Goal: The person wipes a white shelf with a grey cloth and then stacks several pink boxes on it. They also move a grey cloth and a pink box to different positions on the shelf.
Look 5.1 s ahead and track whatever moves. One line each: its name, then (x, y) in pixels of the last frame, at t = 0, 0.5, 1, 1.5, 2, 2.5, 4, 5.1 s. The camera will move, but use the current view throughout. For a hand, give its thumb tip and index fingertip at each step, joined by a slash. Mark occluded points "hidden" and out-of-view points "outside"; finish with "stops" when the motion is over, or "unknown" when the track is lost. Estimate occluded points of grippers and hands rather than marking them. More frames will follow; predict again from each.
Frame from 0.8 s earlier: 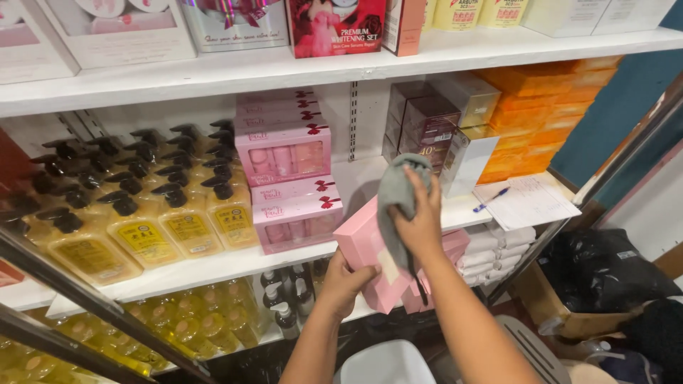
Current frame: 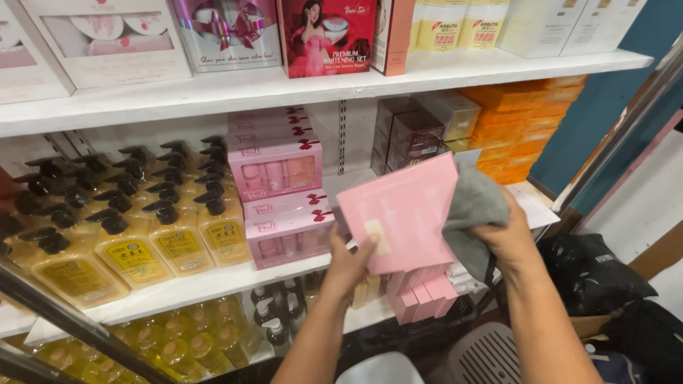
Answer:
flat pink box: (400, 217) (379, 205) (372, 225) (377, 258) (369, 247) (375, 241) (377, 204) (435, 239)
grey cloth: (473, 217) (392, 254) (458, 229) (369, 200) (437, 247) (450, 227) (423, 236) (422, 213)
left hand: (376, 239)/(337, 226) (361, 237)/(387, 229) (320, 235)/(340, 215) (328, 243)/(354, 228) (306, 232)/(331, 222) (349, 244)/(331, 221) (353, 228)/(332, 220) (417, 226)/(413, 197)
right hand: (462, 227)/(474, 183) (389, 286)/(398, 245) (448, 233)/(466, 203) (361, 215)/(366, 177) (431, 242)/(422, 226) (442, 228)/(447, 204) (415, 233)/(427, 209) (429, 213)/(411, 219)

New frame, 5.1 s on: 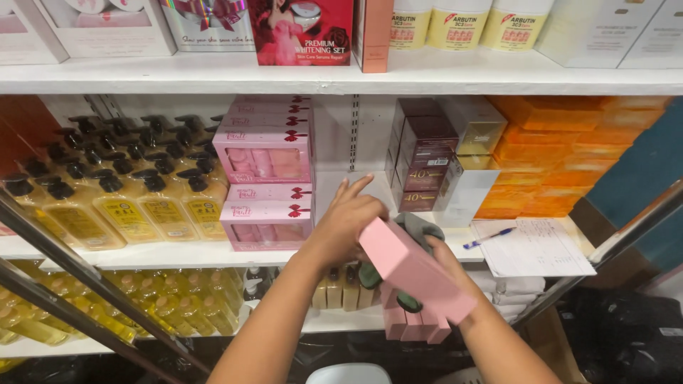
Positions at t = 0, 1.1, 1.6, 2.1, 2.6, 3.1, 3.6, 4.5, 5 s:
flat pink box: (414, 271) (364, 206) (375, 184) (381, 173) (362, 172) (357, 167) (356, 167) (351, 156) (346, 152)
grey cloth: (411, 237) (430, 210) (404, 229) (389, 222) (406, 215) stops
left hand: (382, 254)/(382, 219) (363, 206)/(330, 203) (374, 184)/(344, 179) (390, 181)/(379, 138) (367, 177)/(362, 152) (360, 169)/(353, 147) (358, 152)/(361, 143) (347, 184)/(336, 177) (342, 191)/(331, 174)
right hand: (424, 237)/(404, 239) (426, 217)/(434, 187) (391, 239)/(410, 208) (393, 223)/(414, 205) (362, 216)/(368, 196) (365, 216)/(371, 187) (356, 219)/(362, 191) (353, 200)/(359, 179) (346, 190)/(362, 172)

